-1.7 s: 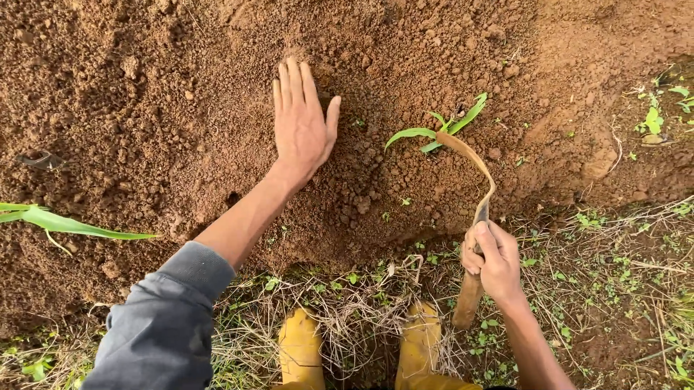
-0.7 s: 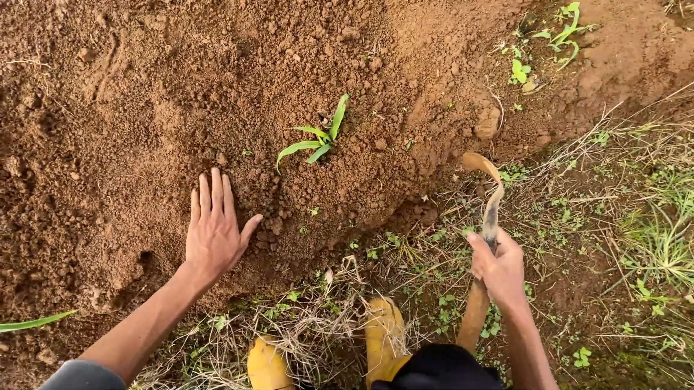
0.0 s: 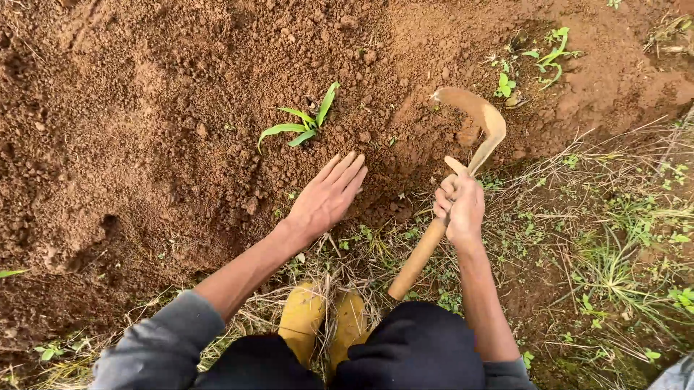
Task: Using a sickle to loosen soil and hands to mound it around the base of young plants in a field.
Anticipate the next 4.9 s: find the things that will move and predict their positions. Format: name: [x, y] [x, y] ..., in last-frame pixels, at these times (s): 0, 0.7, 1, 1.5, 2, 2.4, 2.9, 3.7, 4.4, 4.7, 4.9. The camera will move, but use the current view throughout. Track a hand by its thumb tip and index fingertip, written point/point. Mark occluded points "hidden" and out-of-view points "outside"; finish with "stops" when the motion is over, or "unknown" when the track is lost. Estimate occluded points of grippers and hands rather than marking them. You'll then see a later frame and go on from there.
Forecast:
curved sickle with wooden handle: [470, 173] [546, 234] [539, 194] [513, 159] [545, 132] [550, 34] [611, 18] [621, 36] [610, 44] stops
left hand: [358, 194]/[365, 170] [384, 190]/[379, 189] [393, 175]/[392, 161] [377, 143]/[383, 146] [375, 142]/[389, 133] [393, 143]/[392, 144] [420, 203]/[421, 198] [371, 32]/[370, 25] [422, 133]/[434, 134] [384, 55]/[401, 54] [361, 34]/[355, 36]
right hand: [460, 178]/[452, 195] [526, 239]/[514, 226] [524, 198]/[507, 191] [499, 166]/[487, 161] [533, 140]/[522, 137] [548, 40]/[534, 44] [589, 31]/[580, 34] [601, 47]/[592, 43] [594, 46]/[591, 41] [579, 49]/[579, 42] [582, 48]/[584, 39]

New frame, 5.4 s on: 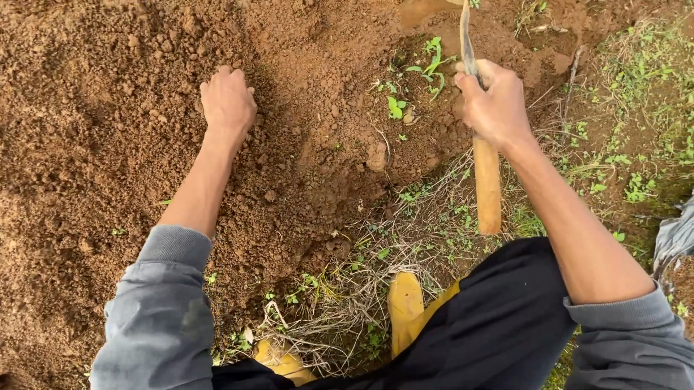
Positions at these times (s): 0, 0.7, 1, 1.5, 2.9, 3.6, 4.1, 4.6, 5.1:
curved sickle with wooden handle: [472, 68] [505, 82] [499, 90] [486, 88] [500, 92] [511, 79] [522, 33] [595, 62] [622, 90]
left hand: [255, 90]/[242, 89] [411, 115]/[402, 81] [400, 101]/[390, 103] [389, 107]/[394, 118] [404, 113]/[408, 110] [407, 138]/[408, 140] [418, 110]/[408, 115] [411, 78]/[393, 73] [401, 74]/[393, 76]
right hand: [457, 81]/[450, 73] [497, 89]/[493, 92] [493, 97]/[486, 110] [479, 95]/[475, 107] [496, 98]/[490, 113] [509, 87]/[503, 87] [519, 31]/[507, 27] [584, 64]/[570, 62] [615, 90]/[602, 81]

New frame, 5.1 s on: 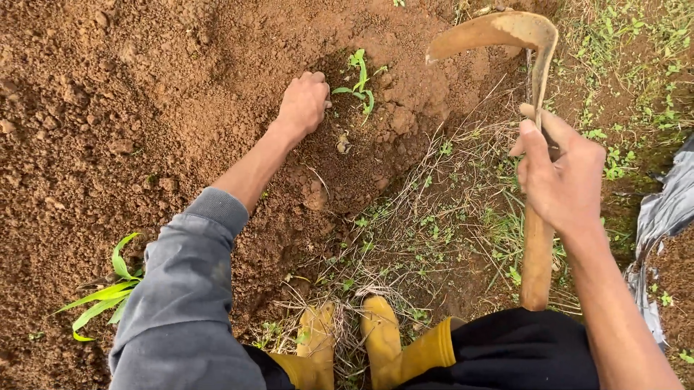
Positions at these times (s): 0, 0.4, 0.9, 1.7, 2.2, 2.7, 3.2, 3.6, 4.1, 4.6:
curved sickle with wooden handle: [537, 119] [525, 119] [528, 128] [523, 131] [524, 135] [507, 141] [509, 158] [494, 166] [468, 201] [435, 213]
left hand: [325, 100]/[318, 103] [316, 120]/[332, 119] [331, 115]/[329, 120] [309, 100]/[320, 88] [316, 98]/[301, 107] [295, 146]/[314, 133] [302, 149]/[306, 150] [288, 160]/[305, 151] [319, 188]/[313, 155] [395, 254]/[394, 261]
right hand: [527, 123]/[516, 107] [515, 127]/[503, 112] [516, 134]/[508, 118] [513, 145]/[502, 126] [515, 146]/[504, 128] [499, 149]/[487, 138] [503, 163]/[488, 183] [491, 174]/[480, 189] [472, 211]/[465, 224] [437, 216]/[430, 201]

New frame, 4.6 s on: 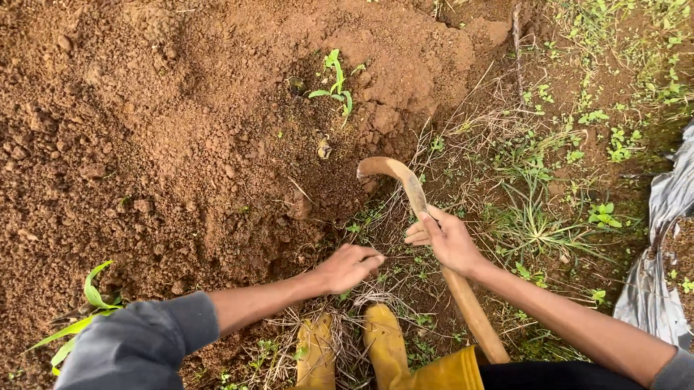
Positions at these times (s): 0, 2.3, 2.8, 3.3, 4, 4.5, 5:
curved sickle with wooden handle: [423, 217] [448, 228] [452, 237] [458, 243] [449, 196] [476, 111] [483, 43]
left hand: [381, 264]/[382, 270] [434, 293]/[426, 291] [432, 297]/[423, 293] [436, 303]/[428, 298] [438, 268]/[445, 261] [343, 181]/[369, 165] [360, 61]/[342, 57]

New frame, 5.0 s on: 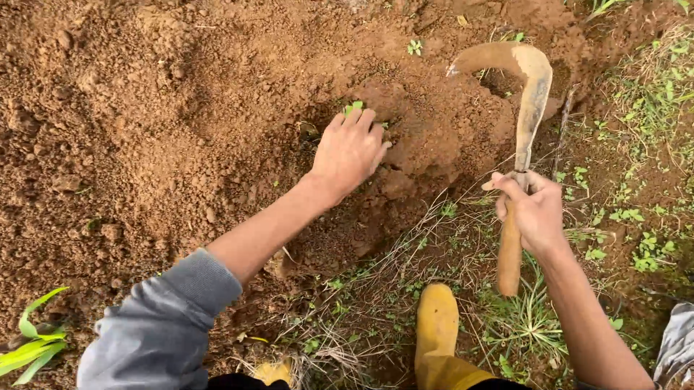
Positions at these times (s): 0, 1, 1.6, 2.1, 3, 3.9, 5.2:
curved sickle with wooden handle: [522, 165] [559, 144] [596, 147] [524, 163] [548, 176] [545, 166] [565, 186]
left hand: [383, 144]/[367, 134] [433, 246]/[440, 233] [348, 135]/[355, 114] [343, 119]/[350, 130] [382, 234]/[411, 229] [340, 123]/[337, 144] [289, 197]/[282, 184]
right hand: [496, 184]/[499, 193] [535, 168]/[533, 174] [559, 182]/[551, 199] [504, 200]/[502, 212] [514, 207]/[511, 222] [516, 201]/[512, 212] [532, 215]/[536, 227]

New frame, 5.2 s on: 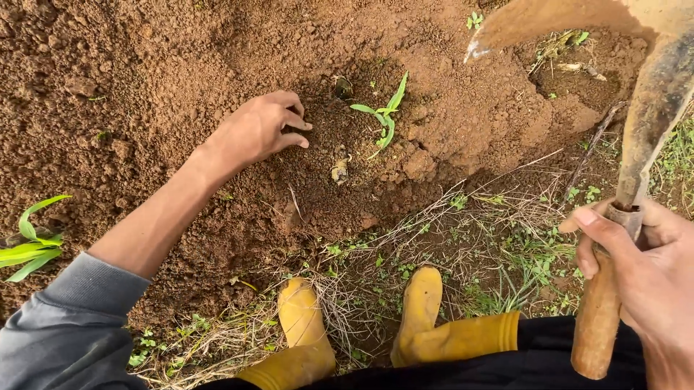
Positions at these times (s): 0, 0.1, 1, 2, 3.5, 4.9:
curved sickle with wooden handle: [632, 184] [624, 188] [589, 140] [493, 153] [473, 139] [445, 104]
left hand: [309, 143]/[302, 127] [305, 136]/[296, 132] [383, 129]/[374, 106] [382, 121]/[381, 116] [373, 123]/[373, 132] [370, 118]/[375, 127]
right hand: [583, 208]/[584, 221] [575, 210]/[570, 222] [559, 166]/[567, 185] [491, 165]/[482, 168] [455, 157]/[451, 160] [438, 120]/[441, 131]

